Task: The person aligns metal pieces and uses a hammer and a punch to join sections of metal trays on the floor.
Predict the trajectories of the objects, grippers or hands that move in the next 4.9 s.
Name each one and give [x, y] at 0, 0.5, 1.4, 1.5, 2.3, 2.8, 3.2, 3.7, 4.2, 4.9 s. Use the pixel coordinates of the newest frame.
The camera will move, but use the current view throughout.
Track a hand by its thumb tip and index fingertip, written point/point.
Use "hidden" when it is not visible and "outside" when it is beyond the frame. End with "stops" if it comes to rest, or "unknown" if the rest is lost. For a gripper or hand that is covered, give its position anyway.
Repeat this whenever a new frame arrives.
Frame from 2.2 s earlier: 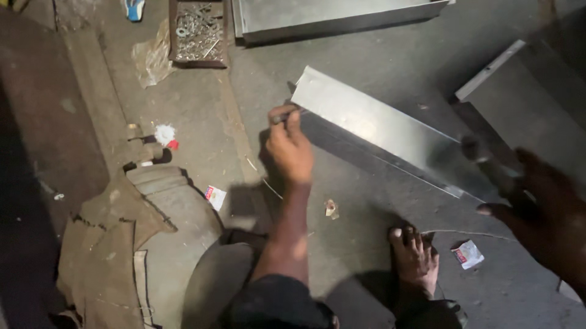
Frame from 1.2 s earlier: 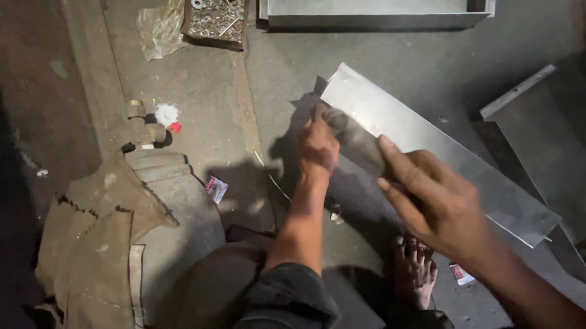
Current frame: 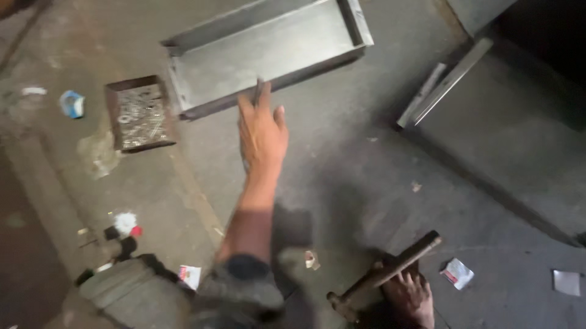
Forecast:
ball-peen hammer: [385, 274] [385, 274] [462, 186] [444, 171] [494, 238] [487, 244] [437, 246] [453, 213] [437, 179] [371, 206]
steel punch: [258, 91] [284, 96] [290, 154] [301, 163] [366, 195] [369, 194] [397, 197] [374, 204] [227, 192] [229, 189]
sheet metal tray: [517, 146] outside stops
sheet metal tray: [267, 53] [267, 53] [294, 166] [294, 167] [294, 167] [294, 167] [294, 167] [294, 167] [340, 174] [362, 182]
left hand: [280, 102]/[264, 72] [320, 102]/[288, 85] [304, 184]/[306, 157] [324, 202]/[319, 170] [377, 167]/[375, 158] [377, 171]/[379, 171] [398, 181]/[416, 178] [376, 187]/[378, 179] [217, 183]/[218, 179] [225, 172]/[227, 168]
right hand: [379, 271]/[372, 250] [383, 274]/[377, 255] [425, 198]/[442, 172] [409, 184]/[429, 159] [465, 248]/[488, 223] [479, 267]/[488, 231] [442, 270]/[454, 239] [426, 234]/[449, 192] [432, 203]/[435, 165] [375, 235]/[374, 185]

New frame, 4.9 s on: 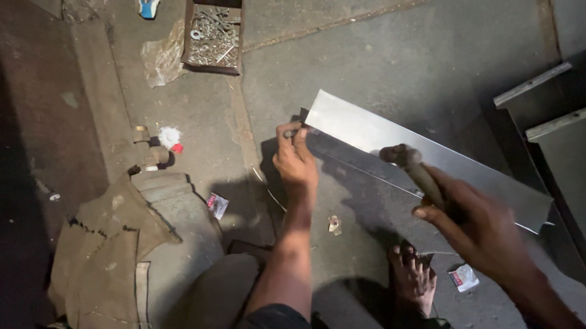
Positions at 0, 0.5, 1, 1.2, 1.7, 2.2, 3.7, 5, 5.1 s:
ball-peen hammer: [428, 187] [392, 183] [344, 164] [370, 197] [347, 169] [387, 275] [431, 287] [495, 283] [493, 282]
steel punch: [295, 132] [310, 133] [313, 133] [314, 132] hidden hidden hidden [435, 183] [437, 186]
left hand: [299, 114]/[298, 111] [311, 116]/[309, 106] [323, 122]/[306, 101] [326, 127]/[316, 93] [319, 128]/[314, 103] [282, 160]/[245, 147] [429, 190]/[429, 187] [463, 159]/[463, 153] [464, 162]/[462, 153]
right hand: [419, 216]/[430, 171] [392, 206]/[390, 157] [359, 190]/[346, 147] [368, 211]/[364, 170] [357, 189]/[347, 145] [380, 205]/[381, 160] [408, 296]/[407, 266] [462, 290]/[470, 270] [463, 290]/[470, 270]

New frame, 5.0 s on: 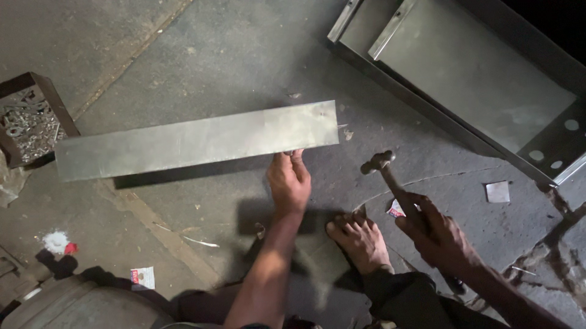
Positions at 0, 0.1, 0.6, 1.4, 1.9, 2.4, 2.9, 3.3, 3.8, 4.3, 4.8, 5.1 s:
ball-peen hammer: [407, 208] [407, 207] [364, 209] [325, 185] [238, 144] [333, 122] [274, 180] [137, 244] [138, 221] [248, 121] [172, 74] outside
steel punch: [291, 154] [297, 154] [324, 158] [312, 179] [303, 194] [142, 189] [150, 183] [153, 175] [144, 206] [132, 245] hidden hidden
sheet metal tray: [201, 142] [201, 142] [201, 142] [201, 142] [186, 153] [261, 138] [248, 144] [248, 144] [248, 144] [261, 128] [215, 130] [98, 111]
left hand: [301, 118]/[299, 111] [305, 120]/[299, 111] [325, 138]/[336, 134] [318, 148]/[319, 137] [299, 172]/[304, 166] [129, 177]/[130, 171] [132, 163]/[132, 156] [133, 156]/[139, 141] [131, 153]/[122, 140] [6, 263]/[18, 230] outside outside
right hand: [403, 221]/[403, 197] [403, 220]/[404, 197] [384, 224]/[385, 192] [352, 191]/[353, 155] [284, 167]/[281, 120] [349, 144]/[359, 103] [315, 194]/[310, 154] [237, 218]/[199, 173] [220, 205]/[191, 164] [292, 140]/[296, 93] [240, 116]/[247, 85] [151, 66]/[182, 55]

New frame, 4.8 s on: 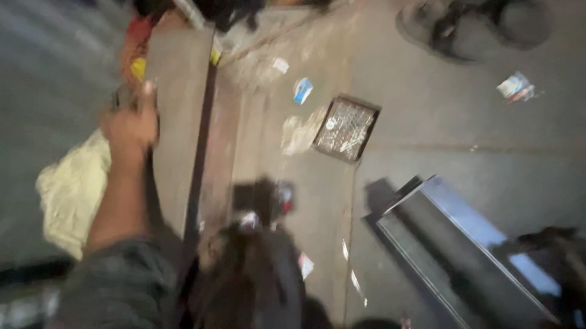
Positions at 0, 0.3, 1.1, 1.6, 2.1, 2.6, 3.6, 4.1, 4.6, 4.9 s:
ball-peen hammer: [549, 251] [563, 195] [326, 135] [268, 140] [237, 136] [229, 103] [255, 92] [315, 173] [291, 145] [289, 146]
steel punch: hidden hidden hidden hidden [181, 88] [176, 78] [177, 39] [206, 42] stops
sheet metal tray: [476, 260] [426, 184] [266, 109] [223, 111] [214, 118] [198, 102] [188, 101] stops
left hand: [154, 83]/[124, 83] [166, 102]/[159, 122] [181, 123]/[185, 148] [193, 130]/[189, 117] [202, 79]/[189, 67] [194, 70]/[183, 53] [165, 12]/outside [197, 24]/[197, 21] [199, 20]/[204, 24] [196, 17]/[203, 22]
right hand: [506, 271]/[518, 248] [529, 226]/[525, 214] [285, 178]/[322, 169] [230, 175]/[271, 176] [204, 168]/[250, 161] [201, 139]/[244, 126] [240, 102]/[270, 113] [336, 166]/[316, 173] [305, 138]/[300, 151] [301, 140]/[297, 156]

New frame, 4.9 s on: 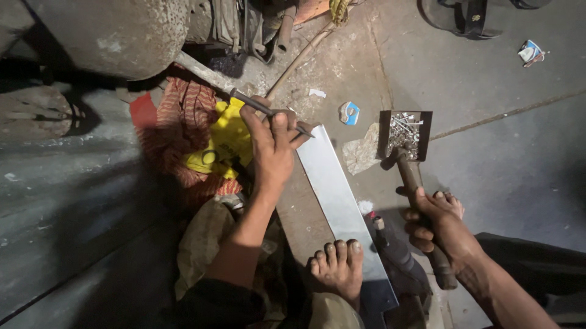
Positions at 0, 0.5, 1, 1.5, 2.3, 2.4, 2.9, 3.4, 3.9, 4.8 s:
ball-peen hammer: [419, 203] [423, 203] [416, 183] [401, 193] [442, 148] [455, 153] [444, 158] stops
steel punch: [272, 114] [288, 119] [323, 144] [321, 138] [440, 136] [466, 140] [426, 168] stops
sheet metal tray: [345, 215] [345, 215] [345, 215] [345, 215] [345, 215] [345, 215] [346, 180] [349, 179] [348, 193] [352, 212]
left hand: [279, 114]/[259, 99] [297, 125]/[290, 114] [316, 153]/[327, 140] [317, 144]/[324, 128] [307, 138]/[303, 120] [284, 151]/[280, 138] [305, 185]/[306, 173] [317, 177]/[317, 169] [325, 165]/[325, 154] [391, 176]/[393, 148]
right hand: [420, 191]/[403, 194] [420, 201]/[409, 192] [421, 226]/[435, 231] [414, 227]/[423, 211] [420, 160]/[433, 154] [434, 152]/[456, 149] [396, 161]/[399, 146] [400, 158]/[400, 151] [413, 147]/[415, 145] [431, 142]/[419, 148]

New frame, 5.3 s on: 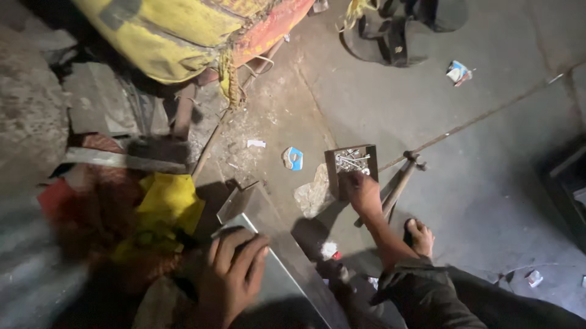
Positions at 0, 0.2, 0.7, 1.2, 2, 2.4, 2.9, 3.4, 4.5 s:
sheet metal tray: [284, 270] [281, 264] [282, 278] [255, 322] [292, 289] [297, 314] [293, 311] [292, 315] [284, 309]
left hand: [264, 250]/[264, 238] [265, 255]/[264, 243] [267, 249]/[263, 238] outside/[326, 317] [217, 241]/[216, 228] [260, 228]/[262, 216] [265, 240]/[276, 232] [263, 245]/[273, 232] [264, 213]/[268, 205]
right hand: [345, 178]/[346, 171] [344, 177]/[344, 173] [355, 200]/[359, 193] [346, 281]/[339, 280] [284, 291]/[308, 212] outside/[325, 239] outside/[321, 246] outside/[323, 244] [265, 232]/[255, 218]

